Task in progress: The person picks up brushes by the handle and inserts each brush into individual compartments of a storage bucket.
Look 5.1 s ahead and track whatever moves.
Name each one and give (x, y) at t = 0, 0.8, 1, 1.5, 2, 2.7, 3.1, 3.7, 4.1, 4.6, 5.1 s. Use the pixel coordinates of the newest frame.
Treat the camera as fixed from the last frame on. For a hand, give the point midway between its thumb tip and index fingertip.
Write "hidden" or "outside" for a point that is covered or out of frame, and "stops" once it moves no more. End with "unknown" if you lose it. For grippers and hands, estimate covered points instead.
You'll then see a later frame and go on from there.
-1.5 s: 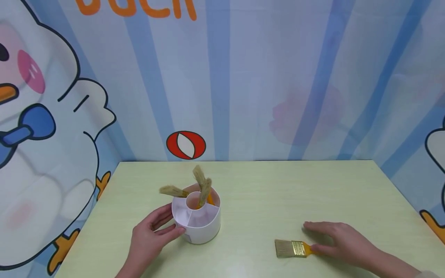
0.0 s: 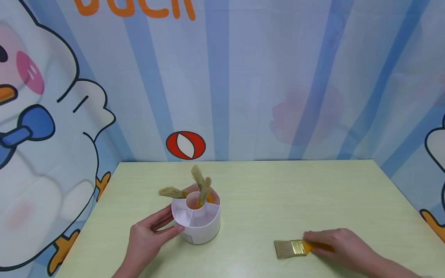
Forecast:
paintbrush with yellow handle: (306, 247) (297, 233) (297, 233) (296, 232) (277, 223) (235, 216) (225, 205) (211, 191) (210, 184) (210, 196) (211, 202)
right hand: (299, 236) (294, 226) (292, 225) (291, 224) (274, 216) (235, 210) (224, 201) (212, 185) (212, 179) (211, 192) (213, 200)

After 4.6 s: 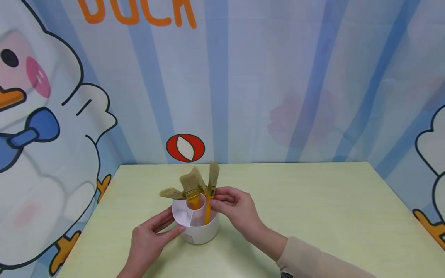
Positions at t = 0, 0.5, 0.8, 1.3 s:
paintbrush with yellow handle: (210, 196) (211, 202) (211, 204) (212, 206)
right hand: (211, 193) (213, 200) (214, 202) (216, 206)

